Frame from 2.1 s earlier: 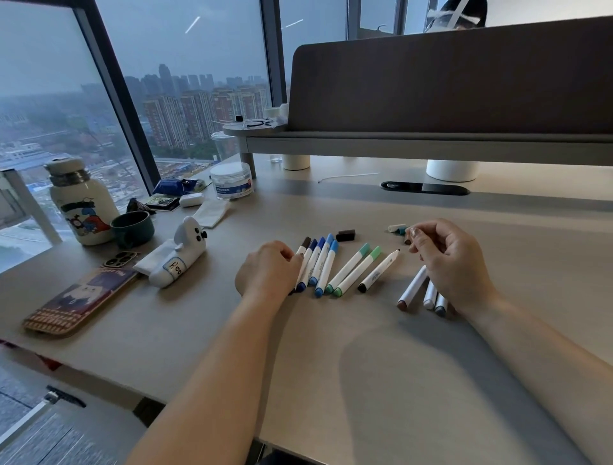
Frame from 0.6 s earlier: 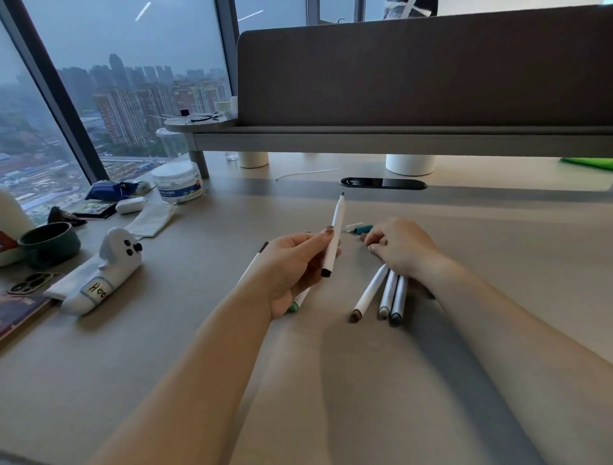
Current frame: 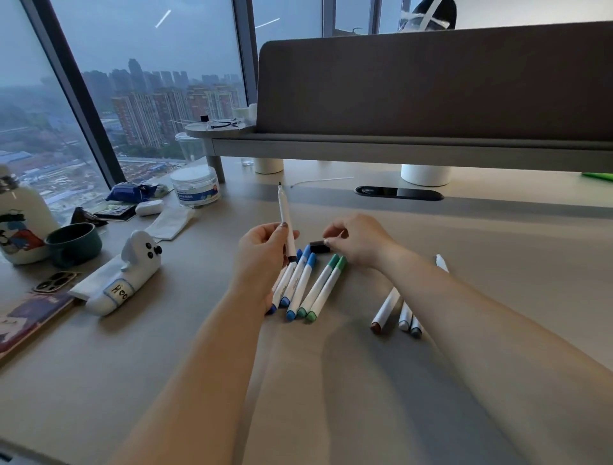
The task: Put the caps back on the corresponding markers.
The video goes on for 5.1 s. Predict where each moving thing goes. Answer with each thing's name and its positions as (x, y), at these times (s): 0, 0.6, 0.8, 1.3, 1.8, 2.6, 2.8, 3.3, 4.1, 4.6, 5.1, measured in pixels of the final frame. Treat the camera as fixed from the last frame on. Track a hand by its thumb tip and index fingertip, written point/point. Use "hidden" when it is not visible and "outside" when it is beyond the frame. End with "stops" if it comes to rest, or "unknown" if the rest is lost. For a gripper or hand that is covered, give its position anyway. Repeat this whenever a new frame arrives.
white marker with black end: (286, 222) (327, 233) (350, 245) (352, 246) (350, 243) (347, 236) (346, 239) (343, 241) (251, 280) hidden hidden
black marker cap: (320, 248) (360, 209) (392, 214) (379, 210) (384, 206) (383, 202) (379, 206) (372, 223) (268, 260) hidden hidden
left hand: (283, 224)/(294, 226) (327, 241)/(328, 234) (348, 259)/(344, 252) (347, 263)/(342, 255) (346, 259)/(341, 254) (338, 251)/(341, 246) (337, 252)/(340, 248) (332, 245)/(333, 246) (244, 269)/(243, 279) (278, 245)/(280, 246) (289, 244)/(296, 245)
right hand: (326, 238)/(323, 235) (360, 212)/(359, 201) (393, 206)/(395, 198) (385, 202)/(385, 195) (390, 199)/(388, 196) (389, 198)/(389, 203) (386, 199)/(387, 207) (372, 206)/(373, 217) (341, 227)/(337, 239) (360, 232)/(358, 234) (318, 235)/(315, 234)

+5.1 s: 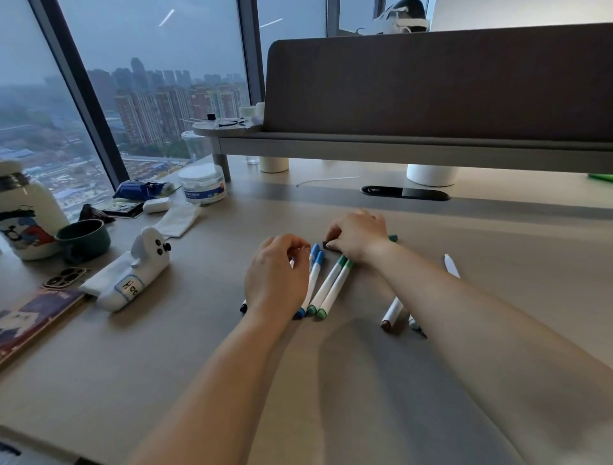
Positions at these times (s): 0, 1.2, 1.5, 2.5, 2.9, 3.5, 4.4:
white marker with grey end: (421, 332) (456, 296) (444, 260) (437, 263) (418, 257) (270, 265) (281, 270)
grey marker cap: (327, 245) (460, 240) (479, 241) (455, 243) (439, 228) (282, 241) (292, 254)
left hand: (299, 242)/(305, 243) (445, 292)/(420, 292) (422, 267)/(410, 273) (422, 268)/(415, 270) (407, 260)/(399, 264) (267, 262)/(262, 265) (275, 263)/(270, 271)
right hand: (326, 234)/(323, 232) (454, 244)/(448, 231) (481, 235)/(485, 227) (460, 233)/(457, 230) (456, 230)/(451, 220) (430, 246)/(428, 244) (422, 249)/(420, 247)

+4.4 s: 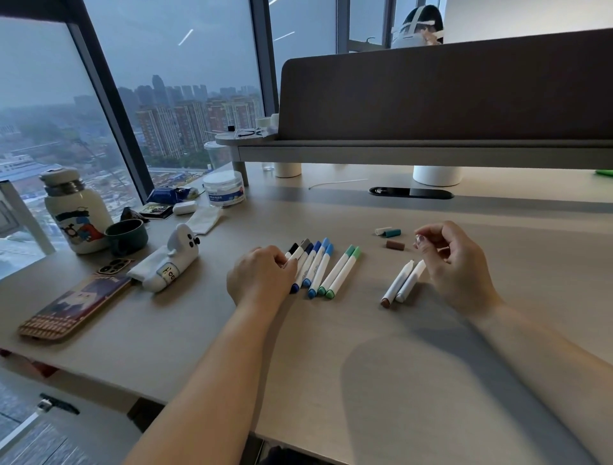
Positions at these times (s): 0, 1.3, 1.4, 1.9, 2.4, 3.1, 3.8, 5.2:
white marker with brown end: (397, 283) (397, 283) (402, 278) (374, 245) (364, 225) (363, 224) (374, 229) (283, 255)
brown marker cap: (394, 245) (394, 245) (394, 245) (395, 245) (393, 258) (406, 215) (402, 219) (294, 242)
left hand: (290, 253)/(285, 260) (387, 267)/(381, 261) (402, 272)/(391, 266) (368, 249)/(362, 249) (359, 234)/(357, 233) (353, 229)/(356, 230) (364, 229)/(366, 231) (279, 253)/(280, 254)
right hand: (418, 237)/(416, 235) (457, 232)/(453, 232) (452, 235)/(446, 235) (398, 237)/(400, 236) (410, 236)/(407, 239) (411, 219)/(407, 217) (408, 213)/(405, 213) (405, 211)/(401, 217)

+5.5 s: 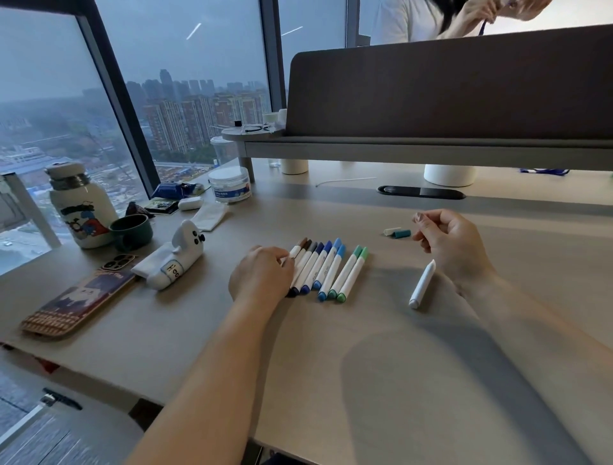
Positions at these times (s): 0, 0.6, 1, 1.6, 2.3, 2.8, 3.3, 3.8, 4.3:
white marker with teal end: (473, 290) (473, 290) (473, 290) (473, 279) (473, 266) (472, 252) (462, 248) (474, 246) (436, 254)
teal marker cap: (401, 234) (401, 234) (401, 234) (402, 240) (500, 244) (510, 238) (505, 238) (502, 240) (466, 237)
left hand: (288, 250)/(288, 247) (296, 253)/(294, 242) (302, 245)/(296, 233) (378, 240)/(374, 233) (492, 274)/(463, 264) (461, 250)/(447, 254) (447, 245)/(437, 249) (464, 241)/(454, 252) (428, 252)/(422, 257)
right hand: (418, 213)/(413, 218) (423, 213)/(417, 220) (430, 211)/(425, 215) (405, 236)/(407, 235) (505, 251)/(507, 244) (527, 239)/(519, 234) (522, 235)/(520, 229) (512, 234)/(509, 237) (483, 228)/(476, 225)

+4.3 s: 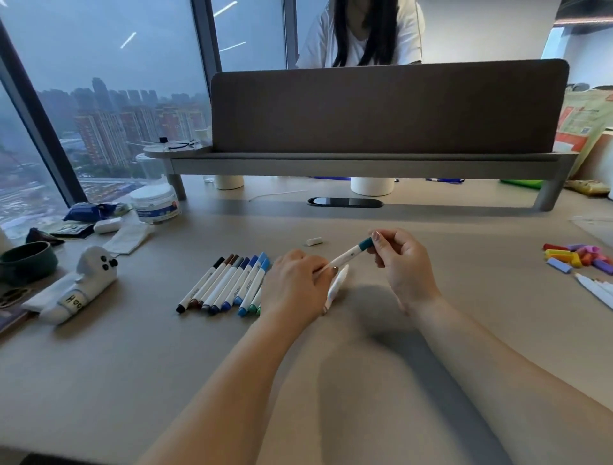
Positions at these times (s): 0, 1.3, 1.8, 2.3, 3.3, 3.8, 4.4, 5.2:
white marker with teal end: (340, 261) (283, 280) (285, 281) hidden hidden hidden hidden hidden
teal marker cap: (366, 244) (295, 264) stops
white marker with cream end: (336, 287) (336, 287) (336, 287) (334, 282) (314, 259) (310, 261) (315, 263) (302, 279)
cream marker cap: (314, 242) (314, 242) (314, 242) (313, 241) (349, 246) (350, 238) (346, 247) (320, 263)
left hand: (331, 260)/(329, 265) (279, 277)/(273, 275) (290, 280)/(277, 278) (335, 283)/(321, 281) (304, 275)/(299, 271) (298, 271)/(296, 268) (298, 268)/(298, 267) (302, 270)/(296, 277)
right hand: (377, 234)/(371, 233) (360, 235)/(357, 238) (350, 241)/(348, 242) (319, 243)/(315, 235) (348, 248)/(349, 239) (355, 238)/(345, 233) (350, 239)/(343, 240) (326, 249)/(333, 228)

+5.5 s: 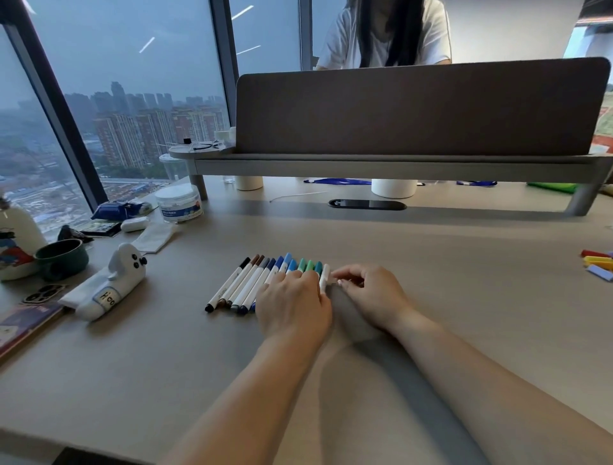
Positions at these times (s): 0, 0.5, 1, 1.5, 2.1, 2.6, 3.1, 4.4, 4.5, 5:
lavender marker cap: (601, 272) (601, 272) (601, 272) (601, 272) (601, 272) (607, 280) (606, 278) outside outside outside
left hand: (322, 281)/(314, 282) (321, 283)/(313, 278) (330, 277)/(323, 270) (497, 279)/(488, 273) (592, 278)/(598, 271) outside outside/(603, 276) outside outside outside
right hand: (341, 280)/(330, 273) (337, 287)/(320, 278) (360, 274)/(349, 272) (588, 294)/(567, 289) outside outside outside outside outside outside

